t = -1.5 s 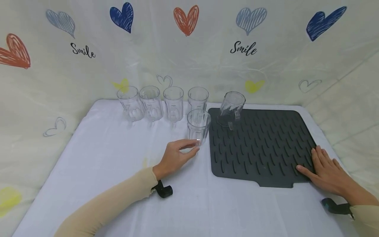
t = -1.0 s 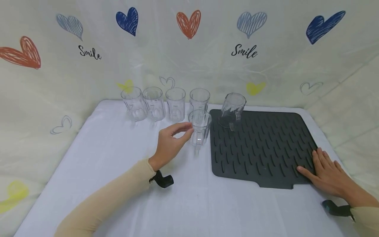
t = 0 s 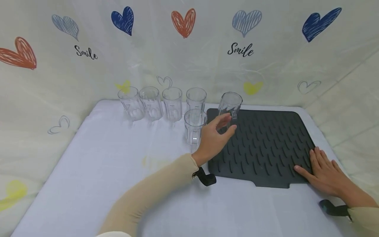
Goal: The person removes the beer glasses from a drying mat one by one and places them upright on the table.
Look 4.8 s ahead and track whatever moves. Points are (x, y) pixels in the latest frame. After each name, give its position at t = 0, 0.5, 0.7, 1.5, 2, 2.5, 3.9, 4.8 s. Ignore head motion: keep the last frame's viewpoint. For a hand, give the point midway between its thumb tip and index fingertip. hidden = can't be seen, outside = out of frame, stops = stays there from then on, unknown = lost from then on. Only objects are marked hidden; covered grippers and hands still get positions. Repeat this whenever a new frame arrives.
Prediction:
clear glass beer mug: (229, 109) (229, 109) (229, 109) (229, 108) (232, 110) (239, 114) (242, 125) (241, 129)
left hand: (237, 121) (236, 122) (236, 121) (242, 122) (243, 125) (246, 132) (245, 144) (243, 147)

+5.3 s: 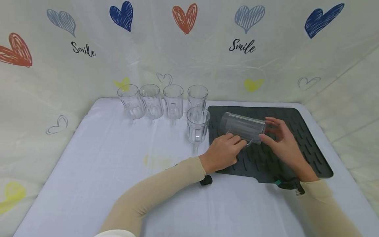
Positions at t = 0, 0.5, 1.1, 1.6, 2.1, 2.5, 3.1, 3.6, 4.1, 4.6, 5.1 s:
clear glass beer mug: (243, 127) (242, 127) (244, 125) (248, 123) (254, 119) (259, 116) (260, 114) (258, 113) (258, 110) (254, 106) (241, 101)
left hand: (246, 146) (246, 147) (249, 144) (249, 137) (244, 131) (242, 128) (250, 130) (251, 125) (254, 125) (251, 124) (238, 121)
right hand: (268, 128) (264, 131) (267, 129) (271, 127) (278, 123) (284, 121) (285, 120) (280, 120) (280, 122) (296, 118) (306, 131)

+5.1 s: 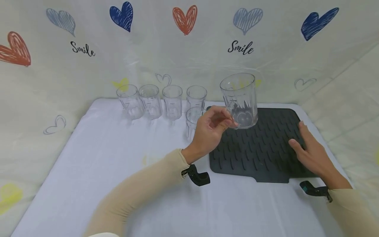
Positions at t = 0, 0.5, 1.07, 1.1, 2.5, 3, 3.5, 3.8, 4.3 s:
clear glass beer mug: (240, 101) (221, 95) (192, 92) (190, 92) (167, 114) (169, 125) stops
left hand: (237, 121) (217, 115) (190, 110) (189, 110) (168, 130) (170, 141) (170, 147) stops
right hand: (303, 131) (306, 144) (303, 154) stops

